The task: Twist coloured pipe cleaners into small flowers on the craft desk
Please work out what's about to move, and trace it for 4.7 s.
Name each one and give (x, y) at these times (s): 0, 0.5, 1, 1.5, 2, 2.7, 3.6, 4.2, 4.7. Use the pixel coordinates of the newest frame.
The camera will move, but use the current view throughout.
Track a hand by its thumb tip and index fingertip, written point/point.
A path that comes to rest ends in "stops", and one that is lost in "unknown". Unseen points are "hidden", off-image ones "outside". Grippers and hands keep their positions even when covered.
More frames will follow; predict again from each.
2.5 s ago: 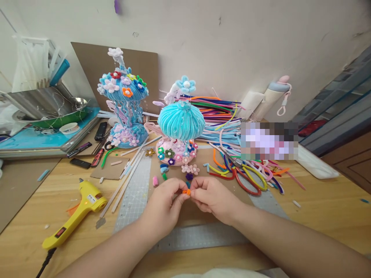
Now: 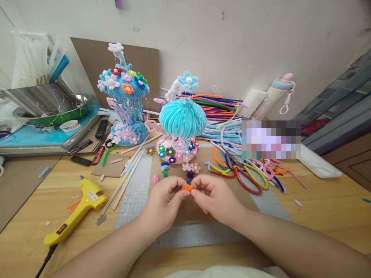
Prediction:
orange pipe cleaner flower: (188, 188) (187, 184) (187, 186) (188, 194) (186, 186) (186, 188) (188, 187) (190, 195) (189, 194)
left hand: (188, 190)/(189, 194) (192, 187)/(186, 190) (193, 189)/(188, 193) (192, 189)/(187, 195) (192, 188)/(187, 192) (190, 191)/(188, 194) (193, 190)/(187, 193) (194, 195)/(189, 199) (191, 189)/(190, 196)

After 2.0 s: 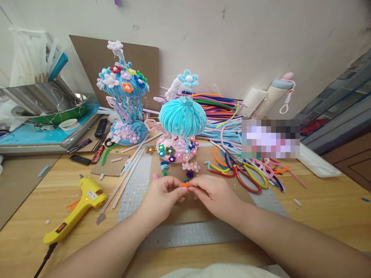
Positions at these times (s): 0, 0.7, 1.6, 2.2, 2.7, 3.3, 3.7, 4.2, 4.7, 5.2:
orange pipe cleaner flower: (185, 185) (185, 187) (187, 186) (190, 194) (188, 193) (187, 191) (189, 192) (189, 188) (189, 194) (190, 190)
left hand: (192, 187)/(186, 191) (190, 190)/(188, 193) (193, 189)/(187, 192) (193, 194)/(189, 198) (191, 188)/(190, 195) (192, 192)/(188, 194) (194, 194)/(188, 197) (193, 190)/(188, 195) (194, 194)/(187, 199) (189, 191)/(185, 195)
right hand: (191, 188)/(186, 191) (193, 193)/(191, 198) (192, 192)/(189, 195) (193, 197)/(194, 199) (194, 193)/(193, 197) (193, 194)/(191, 198) (195, 194)/(197, 201) (193, 192)/(193, 193) (195, 195)/(192, 200) (196, 192)/(193, 194)

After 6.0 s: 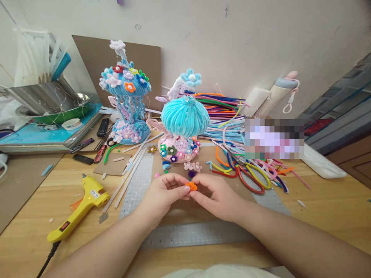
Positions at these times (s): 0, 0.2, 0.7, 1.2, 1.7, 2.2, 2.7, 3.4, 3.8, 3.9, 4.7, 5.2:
orange pipe cleaner flower: (192, 187) (191, 186) (192, 192) (192, 193) (190, 183) (189, 189) (189, 192) (189, 194) (190, 195) (191, 195) (190, 190) (191, 196)
left hand: (192, 186)/(190, 184) (189, 183)/(189, 187) (183, 189)/(188, 195) (188, 200)/(191, 195) (191, 185)/(189, 187) (191, 186)/(188, 191) (193, 193)/(188, 199) (190, 196)/(187, 204) (191, 196)/(186, 205) (192, 196)/(187, 206) (188, 189)/(187, 196) (195, 195)/(191, 202)
right hand: (193, 192)/(192, 194) (190, 189)/(190, 198) (198, 193)/(193, 195) (195, 195)/(193, 199) (190, 188)/(193, 196) (189, 186)/(192, 191) (192, 196)/(193, 201) (192, 198)/(193, 201) (194, 198)/(199, 200) (195, 197)/(199, 200) (192, 189)/(192, 193) (196, 200)/(194, 198)

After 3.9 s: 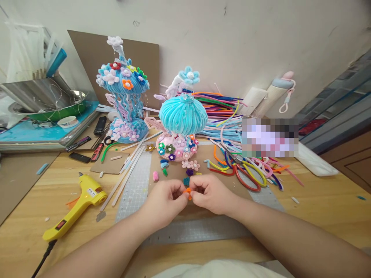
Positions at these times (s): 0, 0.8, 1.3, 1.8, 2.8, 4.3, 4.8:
left hand: (189, 194)/(185, 203) (186, 187)/(185, 194) (192, 192)/(189, 200) (188, 190)/(188, 197) (193, 187)/(188, 194) (188, 188)/(186, 197) (192, 186)/(186, 194)
right hand: (193, 195)/(197, 197) (190, 187)/(190, 191) (193, 197)/(192, 196) (192, 192)/(193, 192) (193, 192)/(190, 193) (190, 191)/(194, 195) (192, 192)/(190, 195)

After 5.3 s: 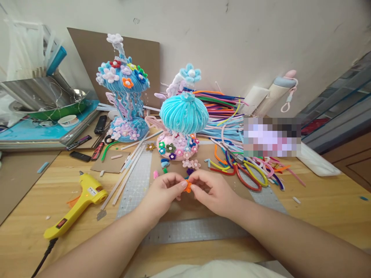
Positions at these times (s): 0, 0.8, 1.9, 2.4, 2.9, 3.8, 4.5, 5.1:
right hand: (192, 189)/(189, 189) (192, 190)/(190, 195) (194, 190)/(195, 197) (190, 187)/(189, 190) (191, 189)/(193, 195) (191, 187)/(188, 188) stops

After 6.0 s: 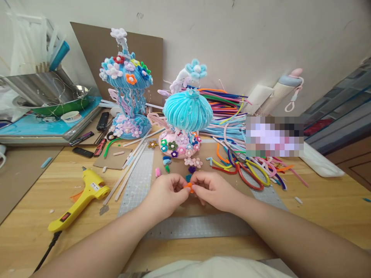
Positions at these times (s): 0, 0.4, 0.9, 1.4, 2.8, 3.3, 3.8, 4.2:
orange pipe cleaner flower: (190, 187) (190, 187) (191, 181) (191, 178) (189, 184) (190, 187) (190, 179) (190, 186)
left hand: (193, 188)/(189, 192) (191, 188)/(187, 191) (194, 179)/(189, 184) (191, 182)/(190, 186) (189, 185)/(187, 189) (189, 183)/(188, 186) (188, 182)/(187, 185) (187, 188)/(187, 194)
right hand: (193, 189)/(193, 192) (194, 190)/(198, 195) (191, 180)/(192, 184) (192, 182)/(193, 190) (190, 185)/(192, 192) (189, 183)/(193, 190) (189, 182)/(191, 187) (193, 189)/(200, 196)

